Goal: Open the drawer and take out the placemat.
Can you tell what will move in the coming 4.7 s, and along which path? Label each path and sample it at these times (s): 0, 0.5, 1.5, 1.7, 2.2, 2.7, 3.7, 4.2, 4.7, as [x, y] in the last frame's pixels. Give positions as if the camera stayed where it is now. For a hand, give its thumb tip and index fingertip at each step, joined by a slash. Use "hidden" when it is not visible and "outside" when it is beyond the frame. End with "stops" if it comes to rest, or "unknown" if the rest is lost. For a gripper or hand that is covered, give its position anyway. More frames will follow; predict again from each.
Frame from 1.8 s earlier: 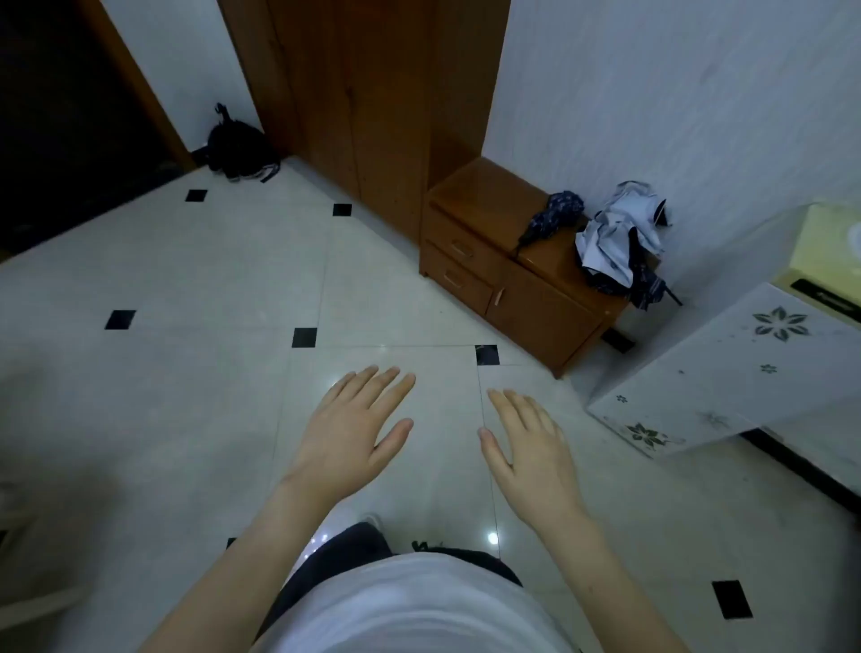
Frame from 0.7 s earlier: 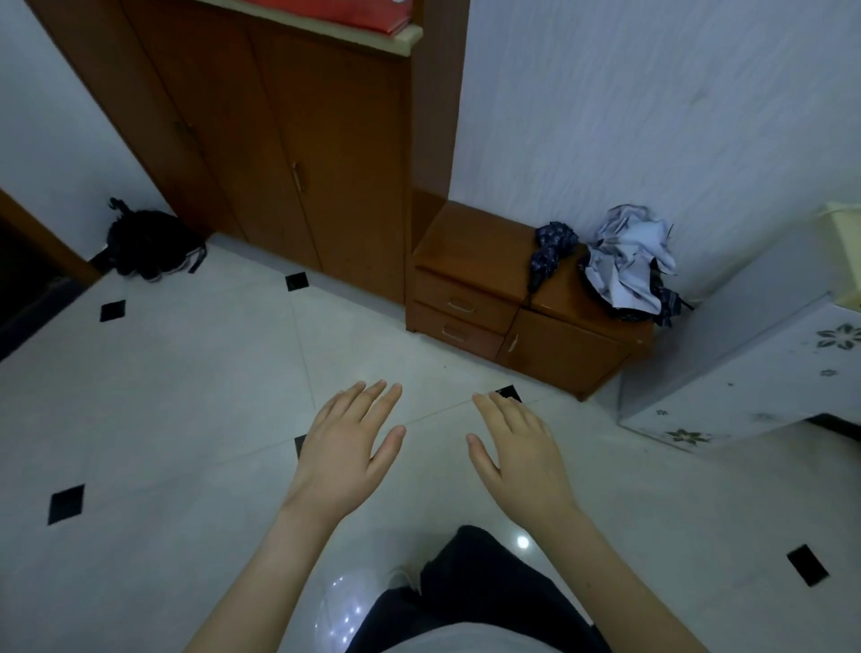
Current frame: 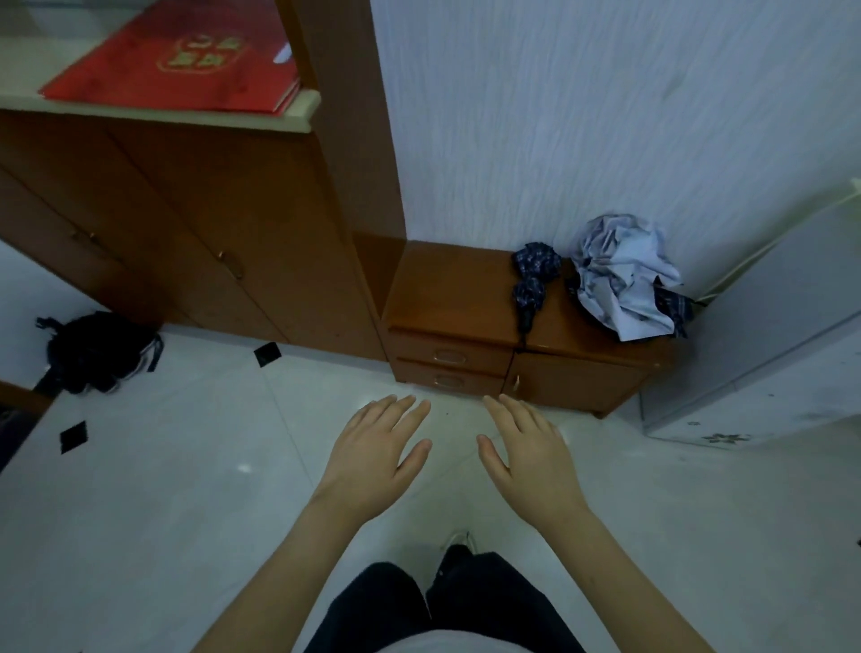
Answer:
wooden drawer with brass handle: [449, 355] [449, 355] [449, 355] [449, 355] [449, 355] [450, 353] [442, 367] [441, 379] [439, 390]
left hand: [425, 439]/[423, 407] [424, 363]/[427, 348] [437, 339]/[440, 319] [440, 343]/[440, 320] [453, 370]/[456, 360] [457, 367]/[454, 367] [457, 380]/[445, 374] [454, 398]/[437, 390] [452, 412]/[434, 405]
right hand: [483, 437]/[487, 408] [450, 360]/[458, 344] [448, 341]/[449, 319] [448, 342]/[449, 318] [453, 340]/[450, 318] stops

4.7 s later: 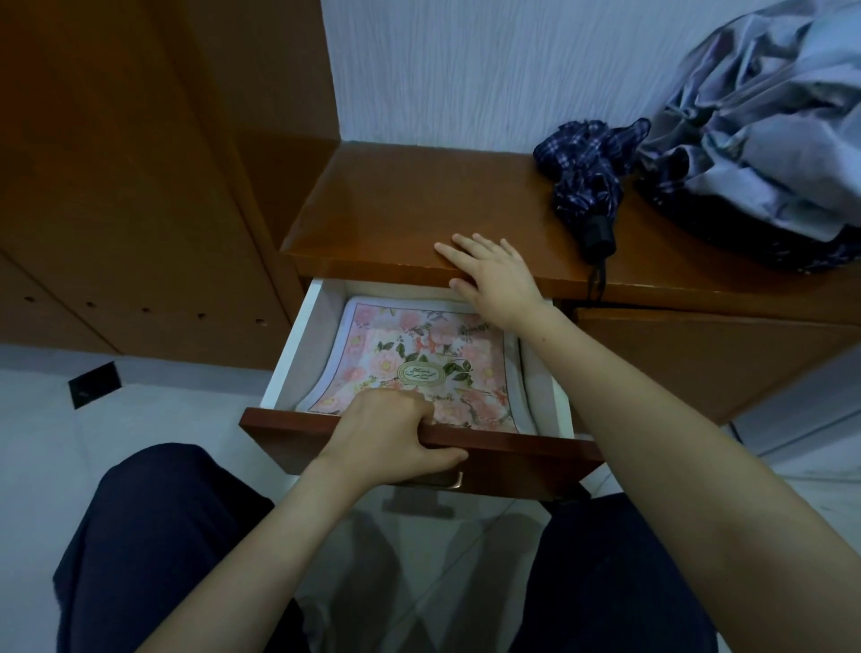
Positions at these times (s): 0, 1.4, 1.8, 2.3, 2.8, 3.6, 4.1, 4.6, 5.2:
wooden drawer with brass handle: [420, 404] [416, 421] stops
pink floral placemat: [420, 373] [420, 373] [417, 385] [415, 384] [407, 376] [400, 369] stops
stack of floral placemats: hidden hidden hidden hidden [445, 465] [419, 442] [430, 438] stops
left hand: [466, 448]/[413, 437] [448, 467]/[424, 466] [432, 469]/[446, 444] [437, 429]/[401, 445] [417, 464]/[419, 443] [419, 440]/[418, 442] [420, 444]/[408, 446] [419, 468]/[426, 440] [419, 446]/[412, 443]
right hand: [453, 275]/[440, 239] [456, 283]/[441, 239] [447, 357]/[424, 332] [438, 463]/[441, 461] [440, 433]/[446, 439] [435, 447]/[420, 445] [440, 479]/[423, 443] [444, 450]/[432, 450] [450, 476]/[431, 450]

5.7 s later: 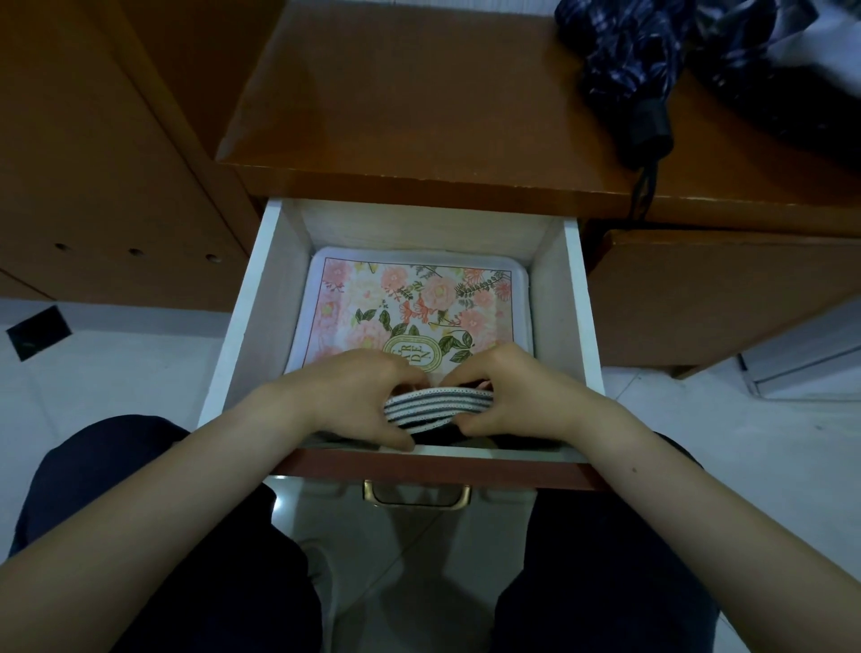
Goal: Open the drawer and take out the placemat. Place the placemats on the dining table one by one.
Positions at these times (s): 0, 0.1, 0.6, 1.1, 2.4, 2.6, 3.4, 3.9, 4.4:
pink floral placemat: [413, 346] [414, 347] [412, 340] [411, 292] hidden hidden hidden hidden hidden
stack of floral placemats: [436, 405] [436, 402] [435, 405] [417, 358] hidden hidden hidden hidden hidden
left hand: [416, 440]/[431, 400] [416, 430]/[428, 403] [419, 415]/[413, 410] [358, 385]/[385, 341] unknown
right hand: [460, 417]/[444, 411] [459, 417]/[442, 409] [459, 426]/[453, 419] [468, 370]/[442, 363] unknown

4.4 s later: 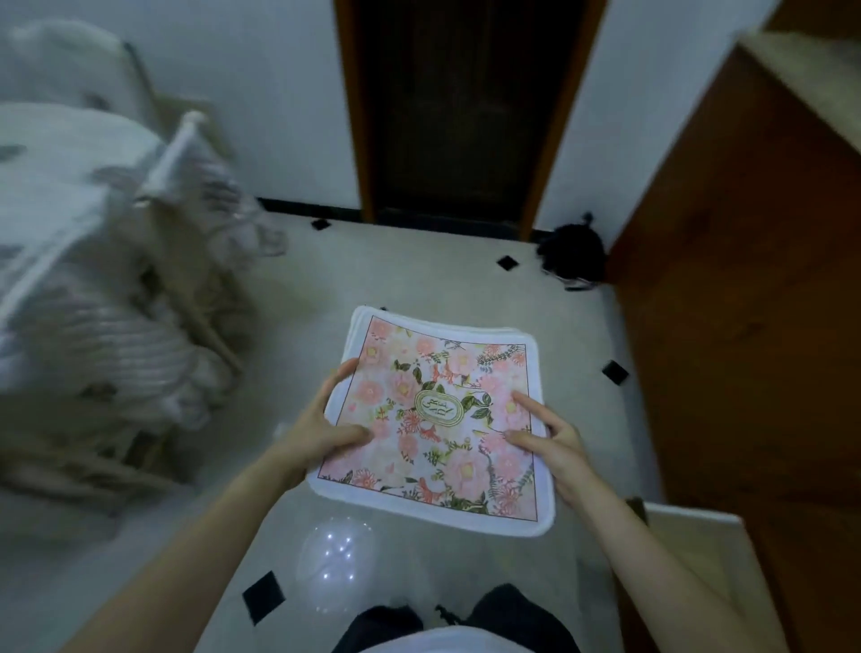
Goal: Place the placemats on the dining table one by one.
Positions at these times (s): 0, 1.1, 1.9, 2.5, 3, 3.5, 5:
pink floral placemat: [435, 415] outside outside outside outside outside outside
stack of floral placemats: [435, 423] outside outside outside outside outside outside
left hand: [373, 438]/[365, 365] outside outside outside outside outside outside
right hand: [503, 442]/[510, 398] [29, 285]/outside outside outside outside outside outside

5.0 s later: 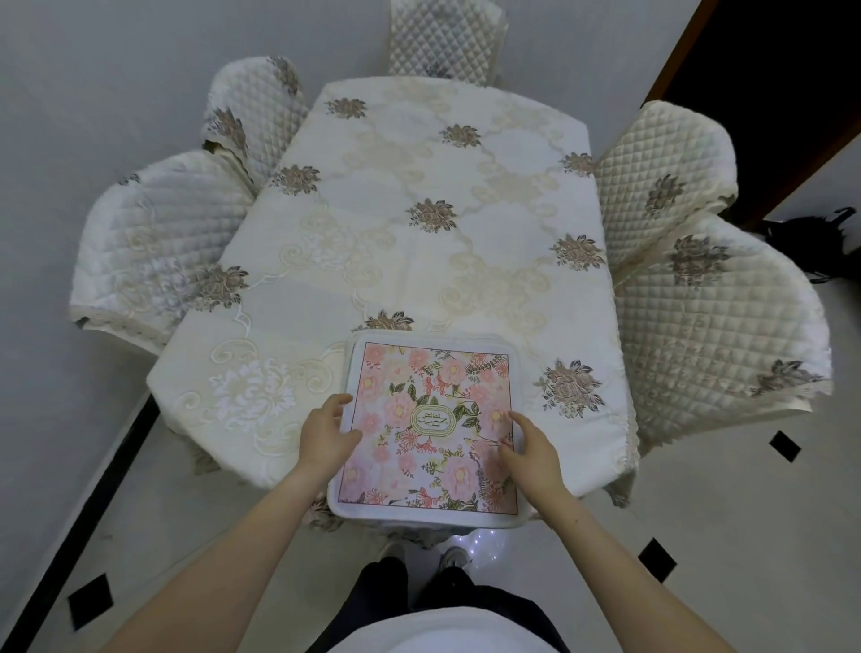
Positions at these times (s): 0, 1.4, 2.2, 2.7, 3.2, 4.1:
pink floral placemat: [432, 424] [485, 427] outside outside outside outside
left hand: [359, 432]/[352, 400] [410, 420]/[422, 383] [801, 468]/[825, 429] outside outside outside
right hand: [501, 446]/[508, 412] [558, 469]/[566, 428] outside outside outside outside

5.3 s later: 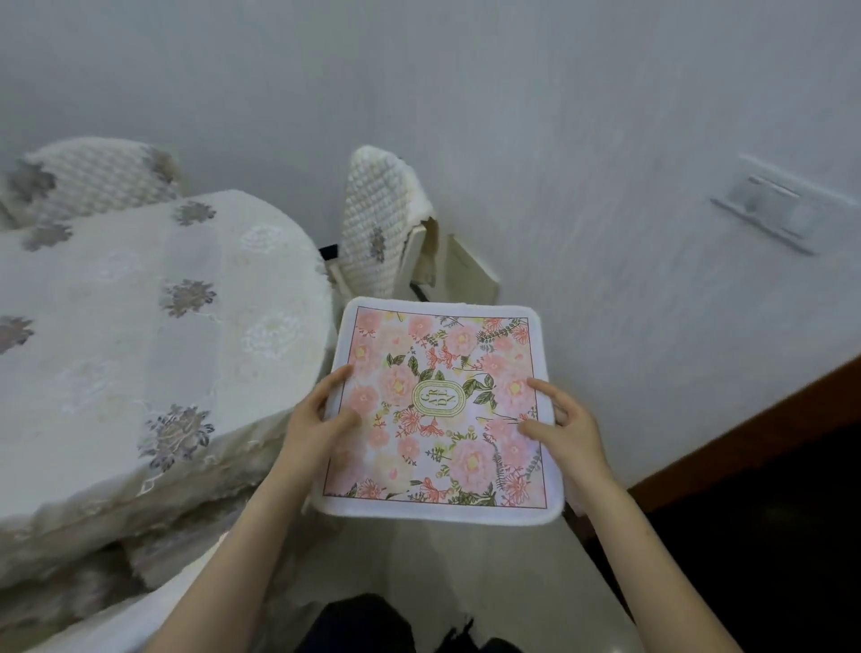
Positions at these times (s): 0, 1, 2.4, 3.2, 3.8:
pink floral placemat: [437, 403] [306, 251] [262, 252] stops
left hand: [354, 411]/[353, 368] [260, 281]/[236, 260] [279, 276]/[250, 282] [231, 261]/[203, 262] [228, 276]/[201, 286]
right hand: [521, 429]/[528, 382] [358, 233]/[344, 213] [267, 220]/[246, 223] [215, 260]/[192, 266] [217, 243]/[195, 240]

